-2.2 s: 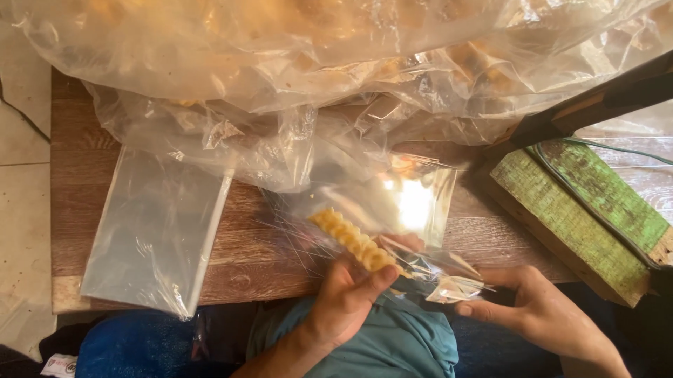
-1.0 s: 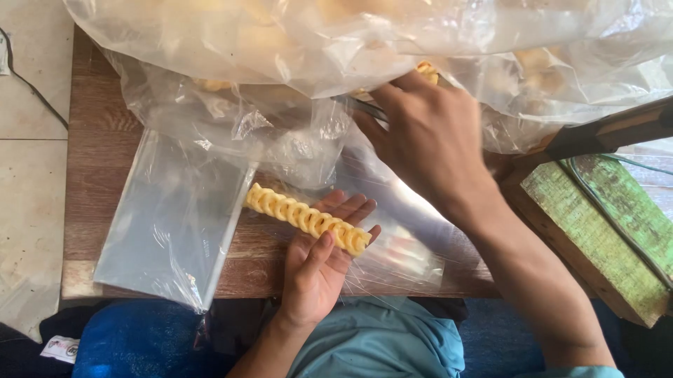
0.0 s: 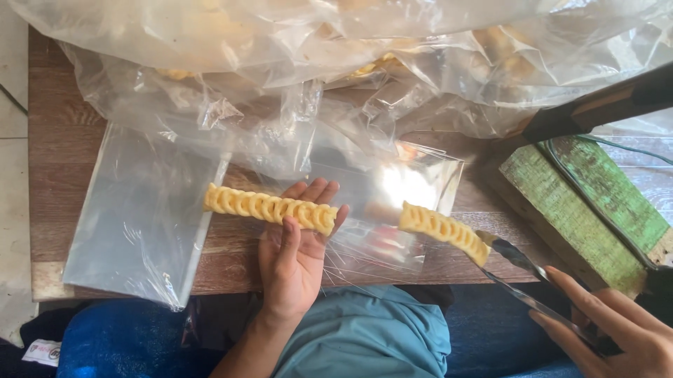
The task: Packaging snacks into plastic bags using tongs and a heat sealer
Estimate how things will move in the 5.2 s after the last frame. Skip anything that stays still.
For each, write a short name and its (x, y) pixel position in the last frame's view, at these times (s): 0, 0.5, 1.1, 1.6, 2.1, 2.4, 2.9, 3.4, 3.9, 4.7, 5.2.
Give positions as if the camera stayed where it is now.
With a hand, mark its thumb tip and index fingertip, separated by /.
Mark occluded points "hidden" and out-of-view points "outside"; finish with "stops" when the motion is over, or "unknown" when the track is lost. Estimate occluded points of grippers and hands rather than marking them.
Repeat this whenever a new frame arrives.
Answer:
metal tongs: (531, 286) (468, 254) (450, 266) (535, 235) (482, 46) (470, 123) (522, 78) (523, 152) (490, 142) (536, 27) (482, 43)
small clear bag of snacks: (279, 206) (292, 216) (289, 219) (261, 209) (229, 204) (245, 182) (271, 176) (266, 179) (69, 65) (311, 114) (173, 126)
yellow lattice snack stick: (444, 230) (381, 195) (302, 207) (239, 196) (215, 188) (228, 163) (259, 154) (256, 158) outside (318, 88) (144, 100)
large plastic sack of snacks: (263, 53) (263, 53) (263, 53) (263, 53) (264, 38) (266, 33) (295, 17) (302, 5) outside outside outside
left hand: (293, 221)/(303, 181) (326, 233)/(317, 194) (313, 232)/(308, 190) (305, 225)/(307, 191) (310, 230)/(283, 164) (304, 207)/(259, 143) (315, 202)/(292, 149) (310, 209)/(283, 160) (249, 144)/outside (337, 157)/(328, 130) (234, 133)/(234, 124)
right hand: (547, 321)/(552, 272) (482, 281)/(492, 238) (468, 297)/(466, 250) (529, 278)/(551, 210) (449, 52)/(492, 34) (455, 157)/(492, 93) (513, 103)/(555, 65) (548, 158)/(508, 133) (479, 142)/(555, 92) (558, 21)/(523, 48) (500, 57)/(475, 66)

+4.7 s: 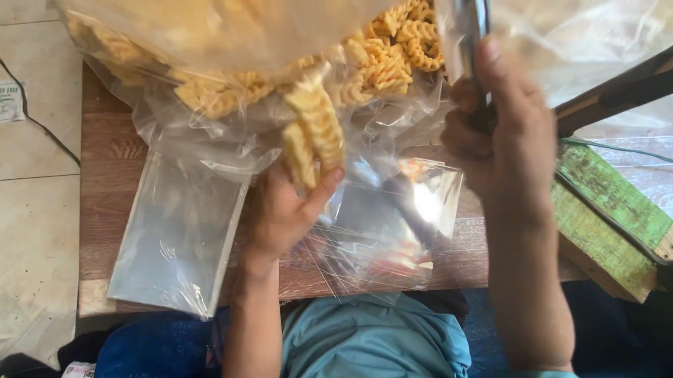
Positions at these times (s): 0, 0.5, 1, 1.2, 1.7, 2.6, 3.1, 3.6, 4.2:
metal tongs: (478, 63) (450, 75) (423, 133) (339, 104) (402, 105) (446, 139) (503, 268) (479, 264) (465, 266)
small clear bag of snacks: (313, 142) (203, 158) (257, 135) (273, 160) (235, 172) (237, 195) (250, 187) (254, 190) (248, 189)
yellow lattice snack stick: (319, 121) (182, 139) (265, 111) (276, 138) (213, 151) (212, 179) (230, 168) (235, 171) (229, 170)
yellow lattice snack stick: hidden hidden hidden hidden hidden (374, 97) (429, 231) (405, 233) (389, 240)
large plastic sack of snacks: (279, 47) (276, 46) (249, 74) stops
left hand: (337, 176)/(329, 154) (251, 161)/(252, 154) (295, 180)/(292, 162) (310, 190)/(302, 155) (274, 184)/(244, 142) (257, 197)/(266, 168) (267, 189)/(285, 165) (270, 194)/(285, 166) (272, 196)/(280, 164)
right hand: (491, 58)/(473, 78) (465, 86)/(448, 94) (425, 166)/(436, 129) (343, 122)/(342, 92) (396, 135)/(412, 75) (471, 178)/(463, 142) (524, 297)/(505, 263) (501, 294)/(482, 261) (491, 292)/(468, 264)

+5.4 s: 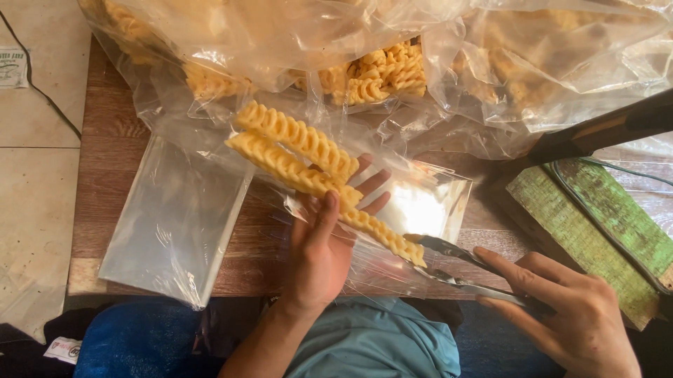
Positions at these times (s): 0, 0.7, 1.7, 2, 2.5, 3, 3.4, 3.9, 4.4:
metal tongs: (473, 273) (452, 264) (442, 275) (448, 275) (421, 107) (350, 84) (371, 80) (550, 256) (516, 333)
small clear bag of snacks: (316, 178) (312, 184) (341, 203) (336, 204) (314, 203) (312, 199) (308, 202) (307, 197) (308, 195)
yellow lattice snack stick: (298, 140) (297, 149) (337, 168) (338, 172) (313, 173) (310, 174) (306, 175) (309, 171) (313, 169)
yellow lattice snack stick: (376, 231) (343, 213) (355, 238) (305, 212) (284, 213) (283, 210) (279, 212) (281, 205) (278, 200)
yellow lattice snack stick: hidden hidden hidden hidden hidden hidden hidden (482, 189) (436, 301)
left hand: (335, 198)/(332, 150) (337, 213)/(335, 169) (347, 226)/(355, 186) (344, 221)/(355, 188) (316, 218)/(337, 187) (315, 219)/(335, 189) (310, 220)/(334, 187) (312, 211)/(334, 191) (308, 208)/(326, 217)
right hand: (490, 303)/(480, 254) (473, 293)/(468, 253) (462, 300)/(455, 251) (462, 306)/(461, 246) (422, 135)/(447, 88) (327, 74)/(363, 63) (361, 85)/(381, 66) (559, 288)/(552, 229) (524, 360)/(504, 306)

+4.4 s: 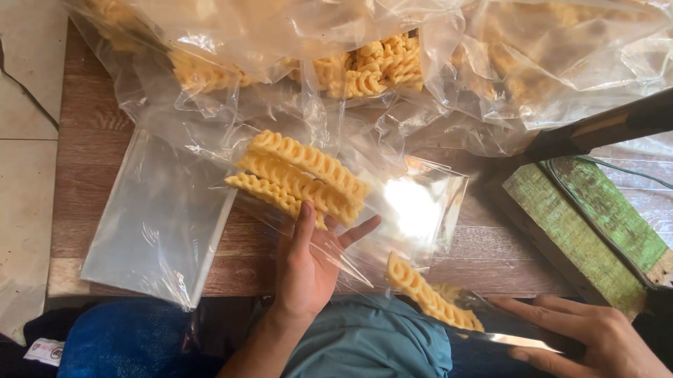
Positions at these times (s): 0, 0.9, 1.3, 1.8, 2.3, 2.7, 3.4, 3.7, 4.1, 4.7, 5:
metal tongs: (510, 328) (466, 337) (429, 330) (451, 313) (461, 312) (473, 294) (456, 289) (442, 282) (465, 235) (470, 213) (477, 205)
small clear bag of snacks: (305, 191) (320, 197) (366, 209) (366, 215) (367, 216) (353, 209) (334, 203) (341, 206) (324, 205) (332, 217) (341, 217)
yellow lattice snack stick: (310, 164) (326, 165) (386, 188) (385, 191) (386, 191) (361, 178) (340, 167) (353, 179) (328, 180) (330, 192) (341, 194)
yellow lattice snack stick: (273, 196) (285, 194) (326, 199) (329, 205) (331, 205) (314, 200) (296, 194) (320, 202) (308, 207) (308, 214) (317, 214)
yellow lattice snack stick: (431, 296) (423, 313) (387, 310) (396, 298) (398, 296) (384, 267) (341, 235) (312, 214) (297, 218) (297, 224) (305, 224)
left hand: (306, 205)/(324, 214) (307, 212)/(334, 180) (359, 238)/(376, 210) (375, 244)/(381, 210) (372, 246)/(385, 216) (363, 239)/(365, 196) (347, 229)/(342, 186) (355, 234)/(362, 202) (344, 236)/(344, 204) (339, 249)/(342, 214) (348, 254)/(351, 217)
right hand: (518, 354)/(498, 301) (492, 351)/(458, 323) (462, 339)/(444, 322) (472, 340)/(451, 304) (479, 333)/(452, 298) (485, 333)/(467, 276) (480, 320)/(475, 276) (464, 320)/(464, 268) (455, 267)/(498, 216) (446, 240)/(497, 198) (471, 231)/(501, 198)

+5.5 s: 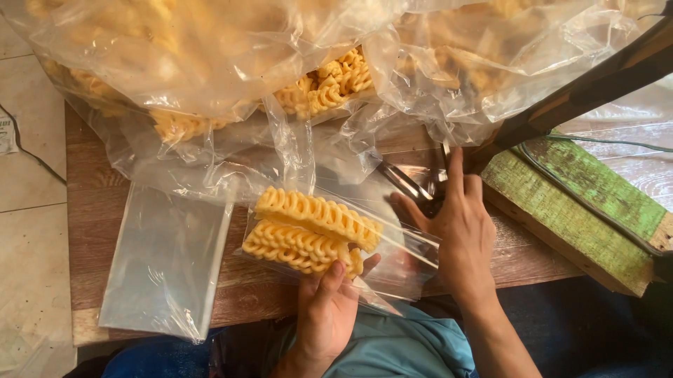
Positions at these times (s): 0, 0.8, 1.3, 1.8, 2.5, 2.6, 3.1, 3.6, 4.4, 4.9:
metal tongs: (423, 184) (451, 211) stops
small clear bag of snacks: (321, 236) (333, 243) (408, 290) (399, 275) (395, 291) (392, 289) (392, 287) (386, 286) (379, 268) (382, 272)
yellow lattice snack stick: (303, 242) (324, 251) hidden hidden hidden hidden hidden hidden hidden hidden
yellow lattice snack stick: (294, 255) (317, 269) hidden hidden hidden hidden hidden hidden hidden hidden
left hand: (340, 268)/(340, 234) (364, 271)/(365, 233) (412, 346)/(363, 234) (391, 290)/(368, 227) (374, 281)/(381, 268) (375, 281)/(381, 258) (365, 285)/(360, 267) (341, 274)/(346, 270) (388, 289)/(371, 240) (388, 304)/(374, 243)
right hand: (392, 195)/(461, 146) (410, 295)/(411, 241) (465, 281)/(464, 225) (390, 301)/(391, 253) (419, 289)/(402, 234) (418, 283)/(408, 247) (441, 268)/(431, 252) (454, 287)/(441, 254) (404, 274)/(398, 257) (430, 272)/(410, 233)

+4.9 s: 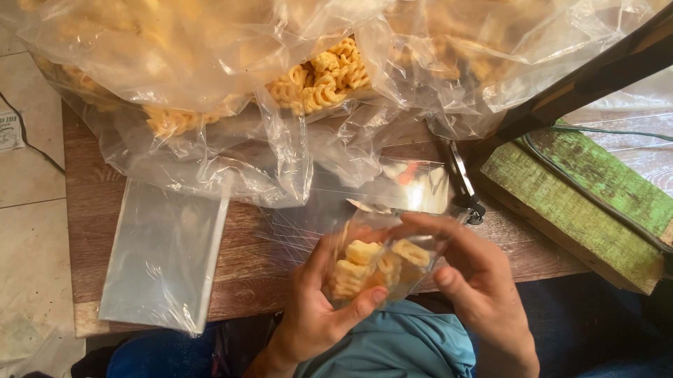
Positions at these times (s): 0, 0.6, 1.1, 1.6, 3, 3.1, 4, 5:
small clear bag of snacks: (379, 265) (388, 282) (382, 278) (382, 272) (623, 272) (661, 259) outside outside
left hand: (384, 297)/(370, 235) (361, 277)/(359, 258) (331, 260)/(309, 236) (334, 250)/(333, 237) (598, 233)/(598, 212) (632, 219)/(635, 198) outside outside
right hand: (427, 265)/(409, 225) (450, 253)/(442, 242) (462, 251)/(487, 225) (444, 251)/(450, 230) outside outside outside outside

